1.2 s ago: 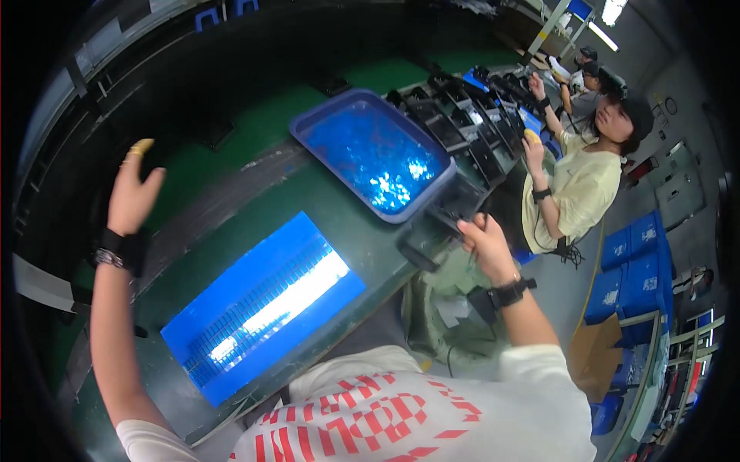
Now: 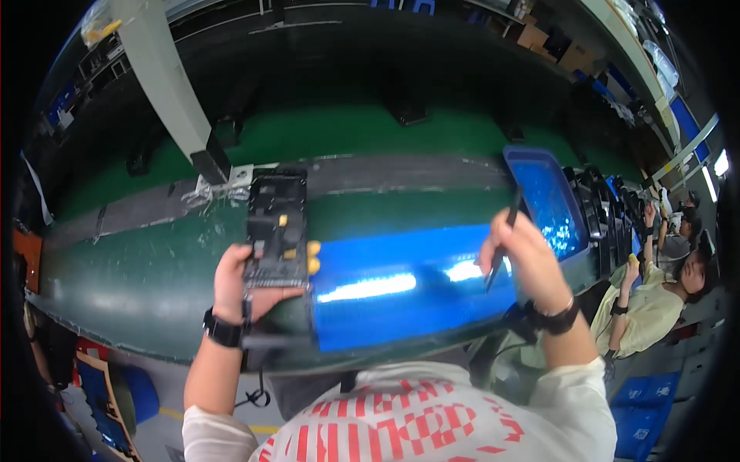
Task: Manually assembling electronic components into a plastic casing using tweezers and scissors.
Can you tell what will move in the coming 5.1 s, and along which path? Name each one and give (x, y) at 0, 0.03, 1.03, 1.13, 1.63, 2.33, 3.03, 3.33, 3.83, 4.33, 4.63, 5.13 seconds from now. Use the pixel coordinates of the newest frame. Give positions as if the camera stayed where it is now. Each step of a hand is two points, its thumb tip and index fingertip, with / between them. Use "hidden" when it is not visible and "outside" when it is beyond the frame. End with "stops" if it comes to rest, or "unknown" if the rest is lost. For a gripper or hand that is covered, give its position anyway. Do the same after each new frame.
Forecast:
black plastic casing with handle: (277, 231) (270, 231) (256, 223) (256, 220) (244, 209) (276, 214) (285, 241) (260, 256) (270, 259) (292, 233) (310, 246) (359, 256)
black plastic casing with handle: (406, 110) (406, 110) (521, 156) (553, 171) (586, 202) (579, 188) hidden hidden hidden hidden hidden hidden
black tweezers: (503, 240) (495, 225) (572, 159) hidden hidden hidden (428, 285) (415, 278) (384, 246) (410, 239) (411, 226) (398, 245)
small blue film piece: hidden hidden hidden hidden hidden hidden hidden hidden (346, 276) (367, 261) (354, 265) (352, 289)
left hand: (244, 242)/(293, 228) (239, 244)/(287, 227) (222, 232)/(271, 220) (220, 224)/(268, 217) (215, 210)/(255, 200) (239, 217)/(287, 208) (256, 230)/(269, 224) (244, 245)/(247, 229) (229, 247)/(232, 230) (246, 242)/(276, 225) (294, 290)/(287, 241) (363, 327)/(343, 240)
right hand: (487, 231)/(479, 235) (492, 203)/(484, 211) (552, 199)/(571, 178) (576, 214)/(596, 202) (594, 235)/(610, 236) (583, 221)/(602, 224) (419, 293)/(422, 276) (407, 283)/(414, 268) (375, 247)/(388, 232) (409, 231)/(418, 223) (404, 227)/(419, 210) (393, 239)/(409, 215)

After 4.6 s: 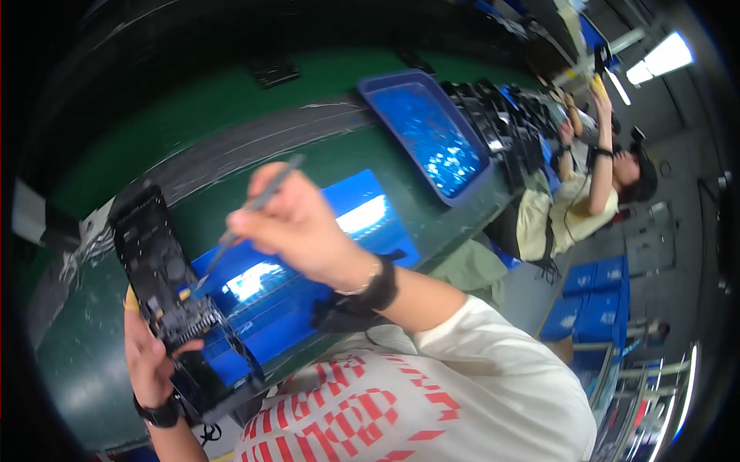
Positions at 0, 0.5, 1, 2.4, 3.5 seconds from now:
black plastic casing with handle: (162, 275) (202, 275) (201, 285) (240, 336) (242, 345)
black tweezers: (249, 215) (235, 248) (232, 251) (234, 262) (230, 285)
small blue film piece: (198, 290) (213, 314) (210, 311) (217, 325) (229, 343)
left hand: (160, 340)/(146, 275) (239, 355)/(185, 259) (237, 362)/(181, 262) (223, 357)/(237, 305) (226, 377)/(243, 315)
right hand: (239, 220)/(254, 189) (224, 245)/(235, 205) (224, 245)/(232, 209) (227, 255)/(231, 216) (227, 283)/(228, 241)

